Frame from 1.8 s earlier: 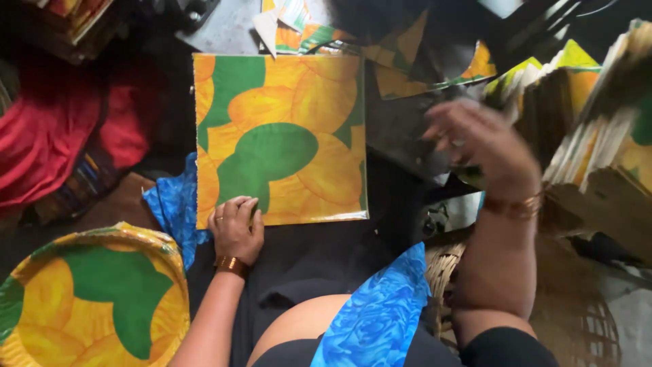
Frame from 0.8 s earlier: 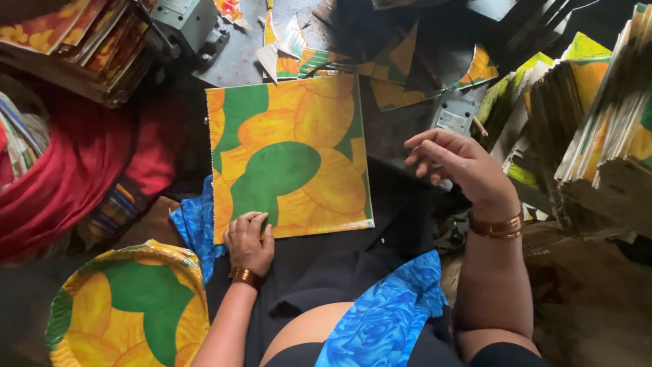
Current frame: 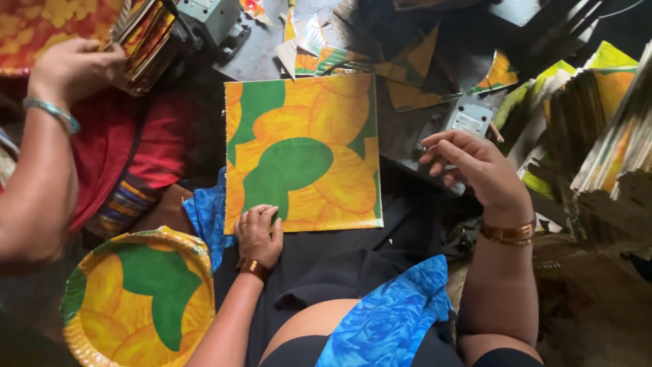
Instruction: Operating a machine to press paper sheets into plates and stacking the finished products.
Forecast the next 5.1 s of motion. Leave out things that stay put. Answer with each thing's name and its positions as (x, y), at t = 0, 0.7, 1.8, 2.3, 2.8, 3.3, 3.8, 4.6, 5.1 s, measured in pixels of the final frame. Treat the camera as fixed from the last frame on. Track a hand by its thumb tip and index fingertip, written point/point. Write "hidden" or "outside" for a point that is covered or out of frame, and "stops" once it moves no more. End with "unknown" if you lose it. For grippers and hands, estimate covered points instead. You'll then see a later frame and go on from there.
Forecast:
left hand: (279, 221)/(276, 209) (275, 225)/(269, 213) (273, 226)/(268, 214) stops

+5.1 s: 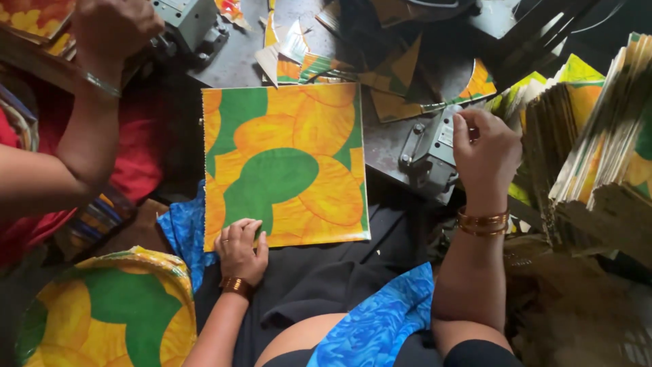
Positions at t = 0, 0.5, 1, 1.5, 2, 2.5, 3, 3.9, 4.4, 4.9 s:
yellow and green paper plate: hidden hidden hidden hidden (448, 8) (448, 8) (445, 0) (444, 1) (328, 154) (249, 189)
curved yellow paper trimming: hidden hidden hidden (381, 30) (265, 67) (245, 67) stops
left hand: (264, 235)/(259, 223) (261, 233)/(257, 221) (300, 179)/(297, 165) (385, 32)/(384, 42) (260, 70)/(254, 66) (421, 59)/(432, 16) (404, 58)/(410, 43) (413, 53)/(423, 43) (246, 162)/(246, 153) (165, 218)/(135, 195)
right hand: (456, 114)/(460, 113) (467, 114)/(468, 115) (486, 91)/(483, 94) (492, 102)/(491, 104) (490, 104)/(488, 107) (495, 105)/(494, 106) (492, 103)/(490, 104) (494, 109)/(495, 108) (468, 120)/(469, 118) (357, 192)/(350, 178)

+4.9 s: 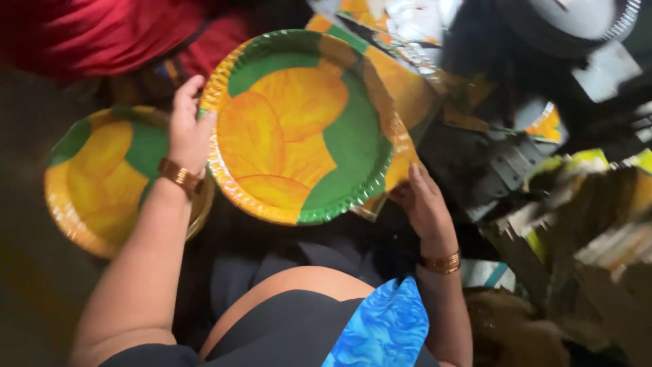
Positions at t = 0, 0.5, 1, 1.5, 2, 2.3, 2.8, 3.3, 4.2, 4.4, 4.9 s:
square yellow and green paper sheet: (382, 107) (382, 107) (382, 107) (346, 131) (398, 89) (528, 83) (640, 68) (610, 58) (554, 39) stops
yellow and green paper plate: (301, 126) (79, 244) (162, 174) stops
left hand: (217, 114)/(201, 79) (36, 270)/(9, 256) (74, 198)/(52, 178) (239, 143)/(239, 137) (279, 164)/(292, 162) (313, 174)/(313, 173) (310, 168)/(309, 170) (308, 169)/(307, 170) (309, 167)/(307, 167) (308, 169)/(306, 169) (307, 172)/(304, 173)
right hand: (410, 168)/(405, 153) (457, 135)/(457, 135) (380, 191)/(385, 181) (388, 203)/(393, 185) (449, 169)/(448, 157) (516, 110)/(511, 103) (546, 45)/(543, 44) unknown

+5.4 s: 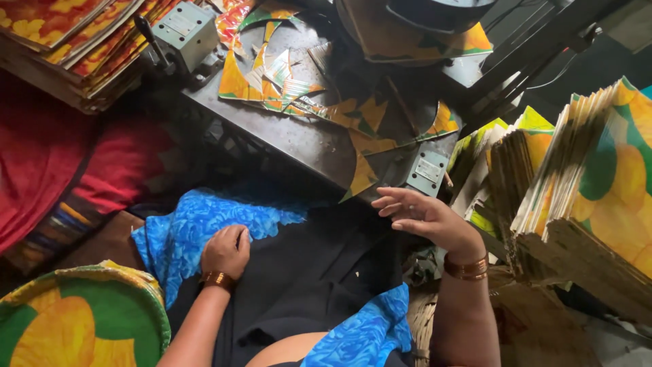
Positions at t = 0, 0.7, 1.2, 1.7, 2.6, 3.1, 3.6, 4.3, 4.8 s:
bunch of paper offcuts: (359, 118) (359, 118) (359, 118) (359, 118) (350, 108) (339, 95) (300, 99) (266, 80) (532, 208)
left hand: (246, 231)/(244, 231) (243, 233)/(242, 233) (242, 233)/(240, 233) (242, 233)/(241, 233) (248, 235)/(247, 237) (246, 235)/(243, 238) (248, 138)/(215, 113) (270, 107)/(266, 94) (530, 312)/(554, 278)
right hand: (397, 227)/(381, 191) (394, 224)/(379, 188) (391, 221)/(377, 185) (390, 217)/(379, 181) (342, 127)/(368, 119) (353, 101)/(357, 82) (309, 115)/(307, 100) (280, 89)/(284, 82) (558, 213)/(569, 186)

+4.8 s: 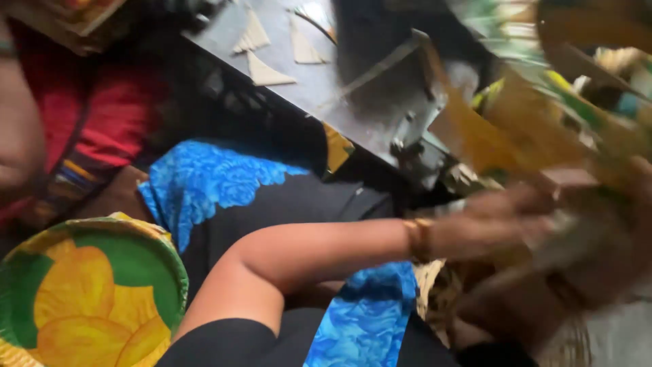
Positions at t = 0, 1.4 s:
left hand: (538, 230)/(563, 193) (216, 206)/(202, 199)
right hand: (563, 122)/(574, 90) (177, 103)/(161, 63)

